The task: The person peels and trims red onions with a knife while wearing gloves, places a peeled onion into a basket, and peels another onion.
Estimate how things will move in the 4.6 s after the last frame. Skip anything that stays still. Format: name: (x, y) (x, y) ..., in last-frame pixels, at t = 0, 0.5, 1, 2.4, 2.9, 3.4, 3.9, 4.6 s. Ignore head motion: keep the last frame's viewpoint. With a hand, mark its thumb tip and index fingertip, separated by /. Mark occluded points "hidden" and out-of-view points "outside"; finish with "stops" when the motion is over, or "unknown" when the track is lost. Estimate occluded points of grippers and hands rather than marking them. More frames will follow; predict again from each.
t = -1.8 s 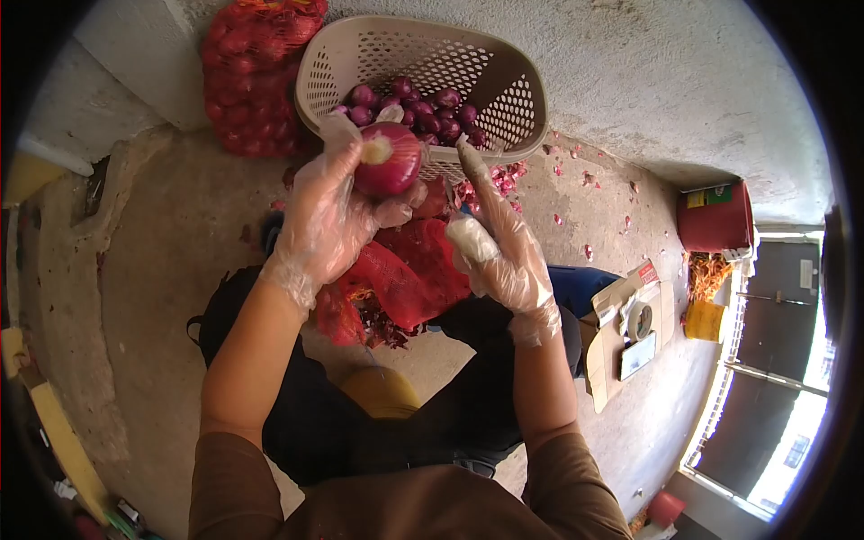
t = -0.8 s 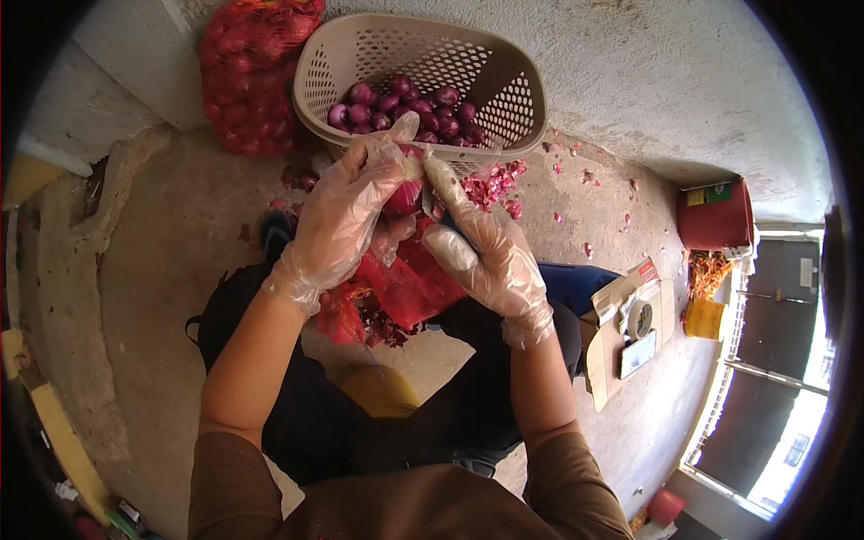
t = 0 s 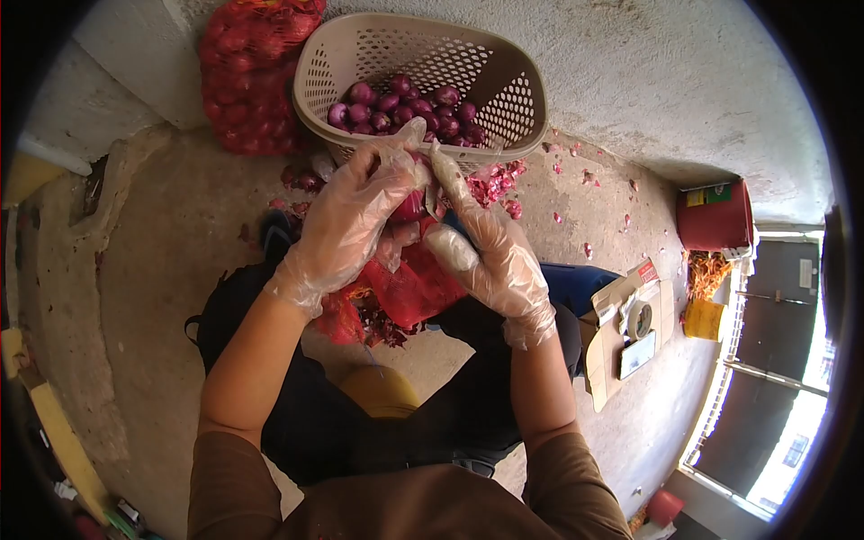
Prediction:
small blue-handled knife: (441, 213) (444, 213) (442, 221) (442, 221) (442, 218) (443, 209) (461, 199) (453, 211)
left hand: (409, 166)/(418, 138) (407, 167)/(418, 141) (405, 166)/(420, 146) (399, 166)/(415, 146) (401, 165)/(413, 135) (396, 167)/(415, 145) (386, 161)/(416, 164) (406, 170)/(425, 165)
right hand: (429, 241)/(443, 156) (430, 240)/(441, 159) (432, 246)/(446, 159) (430, 247)/(436, 165) (432, 243)/(434, 173) (439, 230)/(442, 161) (456, 216)/(460, 157) (441, 230)/(441, 173)

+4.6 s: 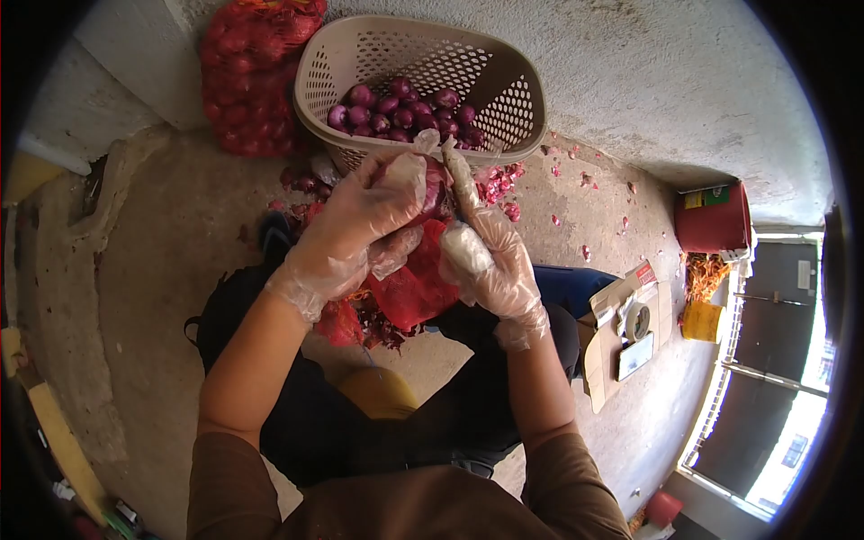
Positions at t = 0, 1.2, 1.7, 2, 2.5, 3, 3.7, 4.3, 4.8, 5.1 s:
peeled dark red onion: (423, 189) (383, 186) (364, 164) (396, 150) hidden hidden hidden hidden hidden hidden
small blue-handled knife: (454, 213) (467, 198) (454, 209) (455, 213) (447, 219) (418, 229) (394, 242) (350, 273) (352, 278) (376, 237)
nearly empty red mesh bag: (400, 288) (400, 288) (400, 288) (400, 288) (400, 288) (382, 278) (390, 284) (380, 276) (360, 295) (364, 294)
left hand: (408, 173)/(426, 168) (354, 135)/(411, 153) (340, 129)/(389, 156) (387, 124)/(395, 129) (312, 147)/(295, 138) (357, 220)/(351, 228) (366, 262)/(373, 261) (367, 281)/(366, 282) (362, 289)/(358, 291) (374, 270)/(370, 272)
right hand: (441, 232)/(441, 176) (462, 217)/(470, 155) (439, 226)/(463, 175) (439, 230)/(457, 172) (438, 235)/(451, 190) (408, 242)/(424, 201) (393, 262)/(396, 226) (348, 306)/(325, 258) (344, 322)/(322, 261) (371, 256)/(362, 213)

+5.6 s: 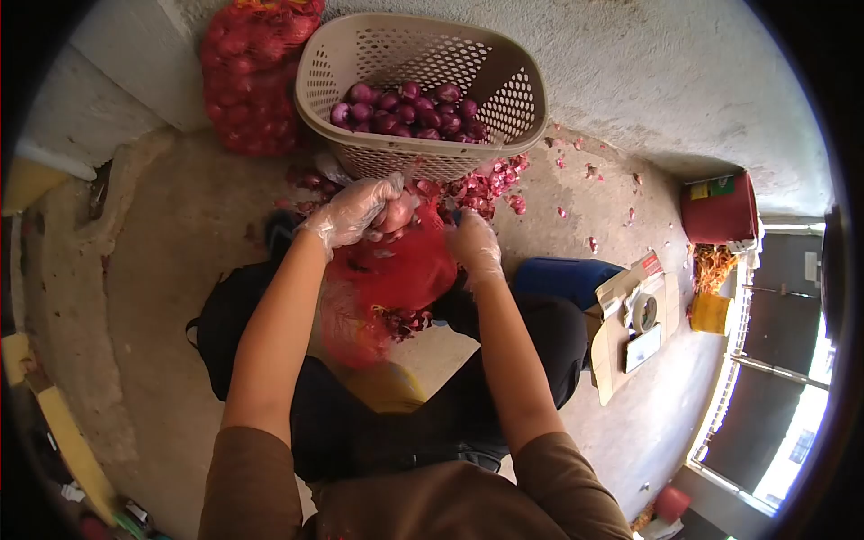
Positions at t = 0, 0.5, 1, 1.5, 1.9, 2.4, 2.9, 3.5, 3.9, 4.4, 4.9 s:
small blue-handled knife: (455, 216) (435, 203) (432, 197) (438, 193) (451, 181) (455, 185) (447, 200) (488, 172) (486, 175) (493, 180) (455, 202)
red onion with pale pink skin: (394, 212) (408, 198) (406, 193) (402, 191) (417, 190) (417, 189) (413, 196) (428, 192) (413, 183) (414, 190) (389, 173)
left hand: (396, 196)/(407, 212) (393, 159)/(427, 165) (390, 160)/(422, 161) (393, 146)/(421, 169) (418, 161)/(434, 156) (405, 154)/(430, 158) (408, 149)/(431, 161) (414, 162)/(441, 148) (420, 173)/(432, 150) (412, 177)/(436, 159) (358, 146)/(398, 128)
right hand: (453, 226)/(462, 211) (427, 221)/(445, 162) (425, 213)/(433, 160) (431, 207)/(435, 161) (448, 193)/(446, 154) (455, 195)/(451, 156) (439, 214)/(450, 153) (487, 186)/(475, 160) (488, 193)/(473, 171) (499, 212)/(488, 164) (445, 215)/(469, 153)

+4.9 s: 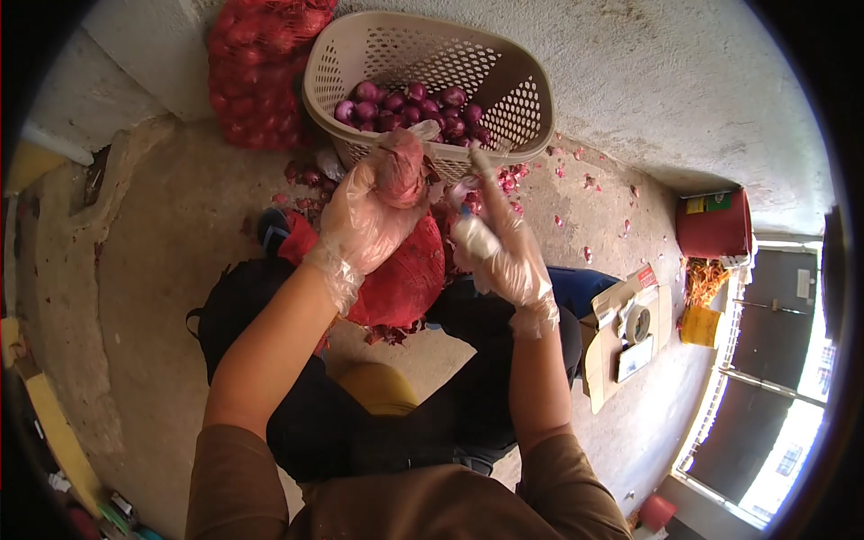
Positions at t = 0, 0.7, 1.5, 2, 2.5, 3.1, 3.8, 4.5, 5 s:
small blue-handled knife: (466, 209) (439, 216) (439, 206) (458, 204) (451, 222) (435, 215) (448, 208) (478, 212) (461, 228)
red onion with pale pink skin: (401, 175) (417, 182) (415, 204) (418, 199) (422, 201) (412, 206) (423, 202) (414, 179) (404, 155)
left hand: (371, 147)/(412, 131) (394, 141)/(437, 140) (416, 155)/(429, 172) (400, 151)/(433, 154) (402, 162)/(432, 151) (403, 149)/(435, 176) (426, 176)/(428, 166) (410, 142)/(430, 150) (383, 129)/(409, 121)
right hand: (456, 222)/(481, 160) (427, 233)/(453, 157) (434, 227)/(437, 179) (460, 225)/(450, 177) (448, 240)/(444, 177) (430, 236)/(435, 190) (442, 219)/(435, 184) (475, 224)/(459, 202) (452, 246)/(460, 229)

